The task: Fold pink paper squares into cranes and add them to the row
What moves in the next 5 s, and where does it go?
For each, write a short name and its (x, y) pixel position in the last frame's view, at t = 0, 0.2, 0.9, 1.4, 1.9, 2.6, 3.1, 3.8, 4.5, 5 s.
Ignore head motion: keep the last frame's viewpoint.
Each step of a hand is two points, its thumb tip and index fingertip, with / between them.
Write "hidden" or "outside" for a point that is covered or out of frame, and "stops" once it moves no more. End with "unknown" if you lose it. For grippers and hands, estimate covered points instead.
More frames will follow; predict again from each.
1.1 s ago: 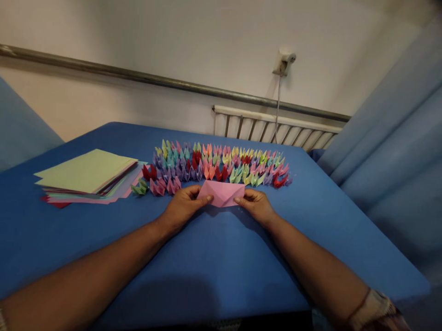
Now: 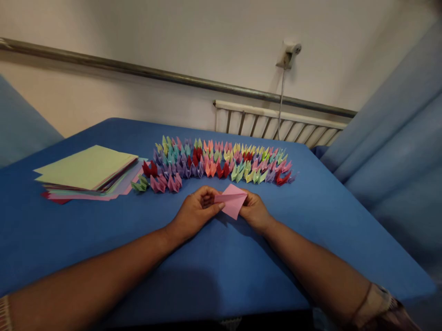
left hand: (226, 205)/(219, 198) (224, 203)/(216, 201) (222, 200)/(218, 191) (219, 197)/(220, 192) (217, 218)/(225, 202) (219, 205)/(217, 208) (220, 205)/(217, 209) (219, 204)/(213, 208) (220, 204)/(214, 207) (221, 210)/(218, 207)
right hand: (224, 207)/(224, 197) (225, 214)/(223, 201) (229, 199)/(235, 204) (233, 205)/(234, 195) (229, 218)/(229, 207) (230, 213)/(232, 211) (234, 208)/(235, 211) (237, 210)/(233, 211) (248, 207)/(241, 209) (245, 211)/(236, 212)

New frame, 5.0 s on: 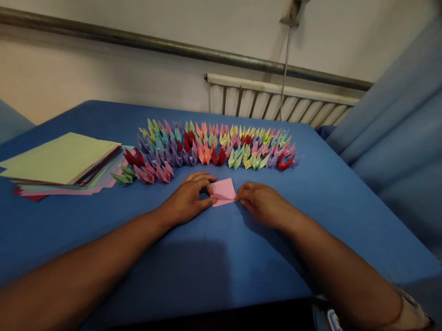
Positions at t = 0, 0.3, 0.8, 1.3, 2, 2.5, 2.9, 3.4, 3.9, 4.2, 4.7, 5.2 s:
pink origami paper: (224, 192) (226, 191) (226, 192) (225, 191) (225, 192) (225, 192) (224, 192) (224, 195) (220, 202) stops
left hand: (216, 201)/(213, 197) (220, 203)/(226, 203) (221, 200)/(220, 203) (220, 195)/(215, 199) (219, 193)/(213, 198) (216, 198)/(221, 199) (223, 209)/(225, 203) (215, 198)/(221, 198) (215, 206)/(219, 202) (219, 214)/(217, 206) (214, 204)/(213, 208) (209, 206)/(210, 206)
right hand: (242, 200)/(233, 202) (245, 205)/(235, 211) (248, 207)/(234, 206) (247, 203)/(235, 206) (246, 211)/(233, 204) (243, 210)/(234, 206) (231, 190)/(223, 177) (235, 192)/(230, 192) (235, 204)/(226, 202) (226, 204)/(226, 207) stops

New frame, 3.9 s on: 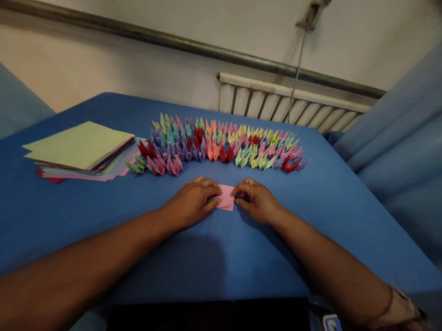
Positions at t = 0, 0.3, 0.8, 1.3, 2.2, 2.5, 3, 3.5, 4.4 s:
left hand: (221, 200)/(225, 198) (225, 208)/(223, 201) (220, 199)/(218, 202) (215, 200)/(215, 200) (216, 196)/(211, 202) (216, 202)/(213, 201) (218, 199)/(214, 200) (220, 200)/(225, 196) (218, 199)/(220, 203)
right hand: (240, 201)/(231, 197) (231, 199)/(231, 203) (231, 198)/(234, 202) (231, 197)/(233, 202) (232, 197)/(235, 202) (232, 197)/(235, 201) (232, 197)/(235, 202) (234, 196)/(234, 198) (231, 205)/(227, 199)

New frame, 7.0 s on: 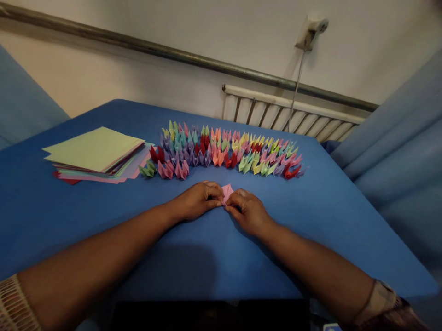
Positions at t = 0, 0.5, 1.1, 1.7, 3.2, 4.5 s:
left hand: (224, 203)/(224, 206) (221, 198)/(216, 200) (220, 200)/(224, 202) (217, 210)/(224, 205) (222, 197)/(224, 182) (230, 195)/(220, 199)
right hand: (227, 207)/(227, 208) (231, 201)/(233, 206) (235, 213)/(226, 205) (236, 216)/(223, 204) (229, 208)/(230, 187) (238, 182)/(236, 185)

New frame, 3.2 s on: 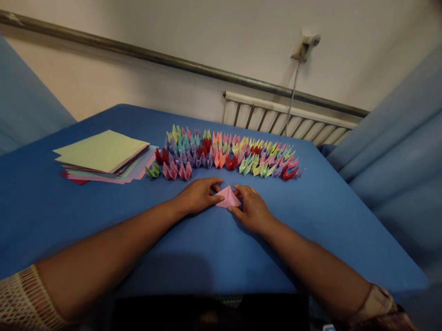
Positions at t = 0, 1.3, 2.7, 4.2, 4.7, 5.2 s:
pink origami paper: (228, 197) (231, 186) (231, 186) (227, 181) (227, 181) (230, 185)
left hand: (224, 197)/(225, 183) (232, 194)/(222, 199) (227, 189)/(229, 183) (226, 186)/(224, 173) (225, 185)/(226, 175) (229, 190)/(227, 177)
right hand: (230, 208)/(232, 188) (239, 182)/(238, 185) (238, 181)/(235, 193) (233, 186)/(232, 190) stops

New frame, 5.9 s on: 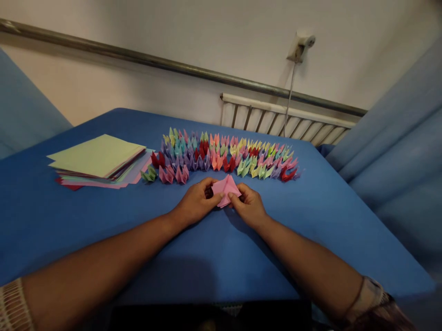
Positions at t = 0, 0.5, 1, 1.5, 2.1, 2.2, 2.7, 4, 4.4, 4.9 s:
pink origami paper: (227, 190) (225, 193) (223, 198) (222, 199) (224, 199) (223, 199) (227, 203) (223, 199) (220, 198) (219, 200)
left hand: (225, 196)/(224, 186) (224, 195)/(221, 196) (220, 190)/(217, 189) (217, 192)/(215, 191) (217, 195)/(222, 192) (216, 195)/(221, 192) (223, 196)/(223, 190) (227, 191)/(222, 190) (226, 192)/(221, 189) (224, 198)/(222, 193)
right hand: (228, 194)/(230, 197) (226, 195)/(229, 182) (232, 197)/(224, 183) (232, 199)/(222, 186) (233, 196)/(225, 190) (231, 195)/(226, 192) (227, 192)/(231, 189) (227, 194)/(231, 195) (225, 194)/(232, 197) (223, 198)/(228, 200)

